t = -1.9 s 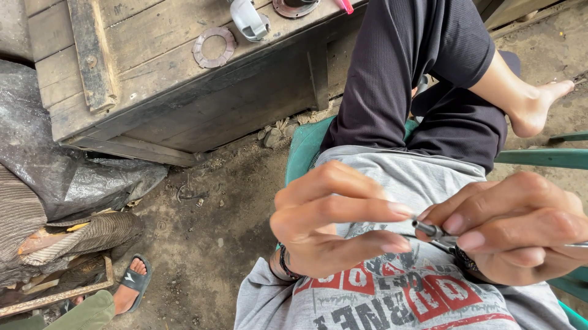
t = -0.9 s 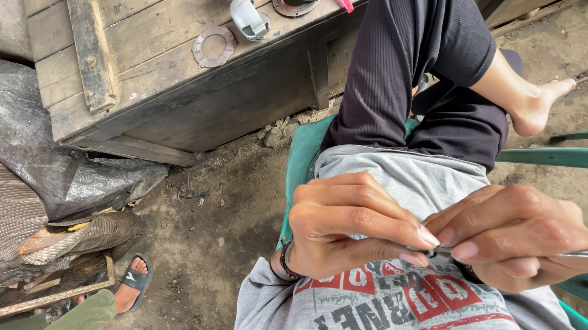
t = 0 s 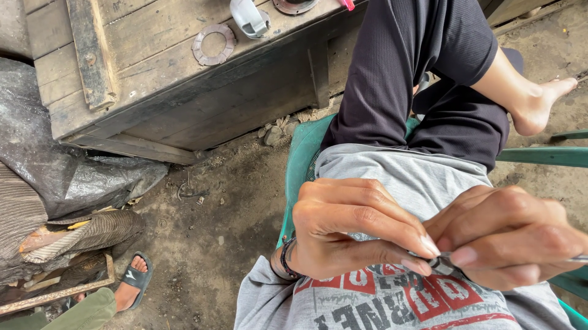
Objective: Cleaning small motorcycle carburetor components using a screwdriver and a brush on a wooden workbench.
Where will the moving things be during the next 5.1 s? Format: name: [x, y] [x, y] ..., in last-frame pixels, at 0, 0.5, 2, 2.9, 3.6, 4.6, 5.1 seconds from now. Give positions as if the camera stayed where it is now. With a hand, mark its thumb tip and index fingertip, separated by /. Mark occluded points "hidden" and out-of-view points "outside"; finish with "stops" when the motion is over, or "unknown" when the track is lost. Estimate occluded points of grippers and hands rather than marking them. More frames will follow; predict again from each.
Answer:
thin screwdriver with blue end: [573, 259] [581, 259] [551, 268] [541, 268] hidden [551, 256] [548, 234]
threaded hollow metal fitting with hex nut: [438, 260] [444, 270] [441, 264] [426, 250] [430, 262] [421, 243] [453, 220]
left hand: [423, 267]/[430, 248] [425, 276]/[435, 258] [423, 267]/[427, 249] [417, 259]/[417, 236] [419, 269]/[427, 243] [404, 247]/[403, 233] [409, 242]/[400, 218]
right hand: [505, 256]/[466, 254] [548, 279]/[480, 264] [529, 272]/[463, 250] [481, 265]/[450, 238] [513, 296]/[474, 262] [499, 265]/[458, 246] [469, 221]/[432, 228]

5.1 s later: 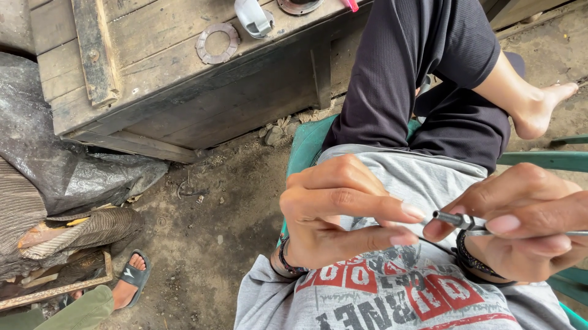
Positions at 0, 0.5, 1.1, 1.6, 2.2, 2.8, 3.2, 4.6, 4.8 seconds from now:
thin screwdriver with blue end: [551, 234] [550, 237] [550, 238] [552, 240] [550, 240] [550, 245] [548, 253] outside outside
threaded hollow metal fitting with hex nut: [457, 220] [459, 222] [455, 225] [453, 228] [447, 233] [454, 238] [447, 238] [380, 55] [385, 42]
left hand: [415, 238]/[408, 214] [412, 250]/[416, 227] [411, 261]/[407, 239] [415, 246]/[396, 216] [427, 236]/[428, 223] [427, 240]/[431, 232] [421, 243]/[424, 239] [374, 55]/[365, 60] [375, 37]/[373, 49]
right hand: [473, 220]/[435, 228] [558, 246]/[455, 227] [560, 254]/[471, 240] [564, 252]/[483, 236] [536, 245]/[492, 220] [539, 250]/[487, 230] [514, 253]/[480, 234] outside outside

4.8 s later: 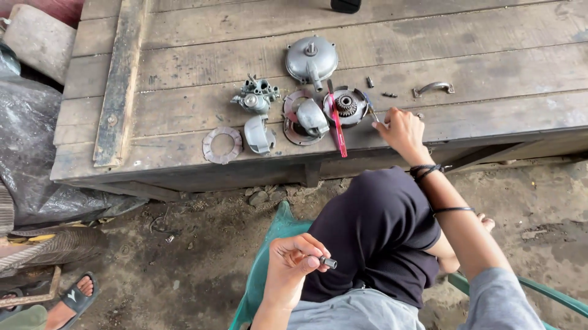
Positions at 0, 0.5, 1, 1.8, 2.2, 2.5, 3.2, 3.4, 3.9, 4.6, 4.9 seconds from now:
pink toothbrush: [336, 119] [333, 123] [378, 125] [401, 62] [385, 68] [387, 68] [374, 87] [381, 83] [413, 223] [410, 213] [451, 162]
threaded hollow metal fitting with hex nut: [328, 262] [339, 233] [347, 201] [336, 181] [333, 183] [356, 188] [345, 193] [349, 190] [400, 171] [412, 187] [405, 192]
small dark pointed metal pin: [390, 94] [390, 94] [390, 94] [396, 76] [385, 87] [381, 105] stops
short cylindrical metal jet: [369, 82] [369, 82] [369, 82] [369, 82] [369, 82] [369, 82] [382, 99] [383, 100] [389, 70] stops
left hand: [320, 260]/[320, 258] [333, 228]/[331, 231] [340, 199]/[345, 198] [334, 184]/[338, 179] [331, 186]/[335, 184] [352, 187]/[356, 186] [337, 190]/[345, 189] [345, 197]/[350, 188] [396, 174]/[397, 172] [411, 190]/[408, 185] [396, 197]/[391, 191]
right hand: [374, 124]/[389, 124] [337, 143]/[350, 139] [398, 135]/[393, 119] [403, 78]/[406, 77] [395, 86]/[391, 81] [393, 87]/[395, 83] [383, 101]/[390, 101] [385, 89]/[392, 97] [420, 206]/[416, 201] [423, 202]/[418, 200] [469, 180]/[463, 171]

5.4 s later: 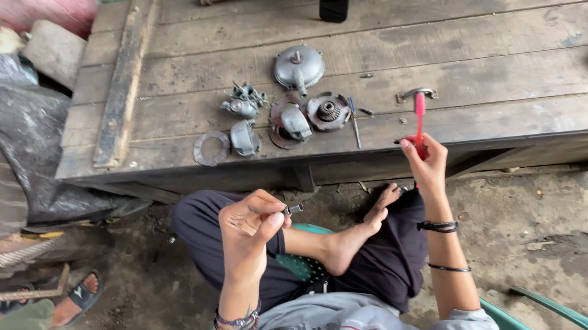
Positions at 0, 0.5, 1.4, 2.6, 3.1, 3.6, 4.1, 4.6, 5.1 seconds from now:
pink toothbrush: [420, 128] [367, 61] [367, 87] [331, 139] [312, 199] [317, 206] [334, 188] [309, 224] [320, 228]
threaded hollow metal fitting with hex nut: [293, 209] [249, 195] [283, 193] [275, 174] [275, 173] [278, 176] [282, 169] stops
short cylindrical metal jet: [367, 75] [367, 75] [363, 97] [336, 99] stops
left hand: [284, 213]/[284, 213] [240, 196]/[243, 199] [277, 195]/[278, 195] [269, 180]/[270, 179] [271, 177]/[272, 178] [269, 178]/[275, 181] [272, 170]/[279, 165] [274, 170]/[277, 173] [275, 170]/[282, 173]
right hand: [403, 141]/[403, 143] [359, 83]/[366, 70] [366, 98]/[368, 98] [335, 140]/[333, 154] [316, 200]/[320, 205] [322, 205]/[323, 211] [326, 190]/[326, 197] [308, 227]/[313, 229] [315, 232]/[324, 229]

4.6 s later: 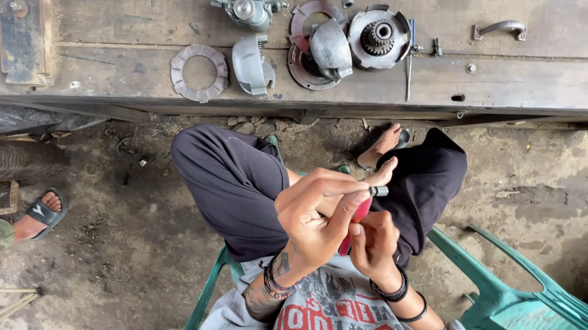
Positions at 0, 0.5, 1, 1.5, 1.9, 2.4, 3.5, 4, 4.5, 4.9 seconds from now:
pink toothbrush: [356, 220] [373, 230] [362, 229] [359, 215] [371, 202] [359, 203] [426, 197] [421, 246] [379, 220] [443, 50]
threaded hollow metal fitting with hex nut: [378, 191] [387, 198] [372, 190] [338, 187] [367, 187] [352, 177] [380, 206] [383, 218] [358, 195] [340, 191]
left hand: [359, 189]/[359, 189] [370, 198]/[372, 195] [355, 187]/[357, 187] [324, 174]/[325, 180] [360, 187]/[366, 181] [334, 180]/[323, 178] [374, 192]/[375, 199] [380, 216]/[370, 210] [356, 193]/[347, 199] [341, 183]/[308, 202]
right hand: [357, 226]/[359, 226] [368, 237]/[375, 229] [360, 238]/[364, 234] [365, 224]/[351, 225] [375, 211]/[362, 204] [366, 213]/[361, 215] [380, 211]/[375, 201] [382, 226]/[387, 214] [362, 212]/[370, 210] [425, 73]/[442, 52]

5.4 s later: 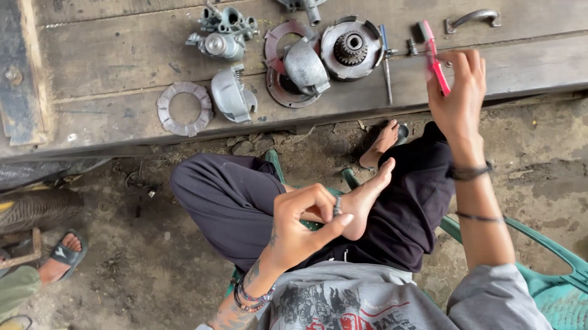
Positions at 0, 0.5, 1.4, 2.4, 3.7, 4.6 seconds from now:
pink toothbrush: [435, 62] [434, 78] stops
threaded hollow metal fitting with hex nut: [337, 207] [373, 242] hidden hidden [247, 107] [413, 20]
left hand: [348, 213]/[326, 223] [374, 224]/[359, 234] [349, 198]/[331, 212] [374, 233]/[331, 243] [248, 106]/[246, 103] [415, 25]/[415, 19]
right hand: [437, 72]/[440, 60] [381, 247]/[382, 239] [356, 212]/[371, 219] [358, 250]/[370, 257] [387, 171]/[384, 153] [416, 51]/[425, 32]

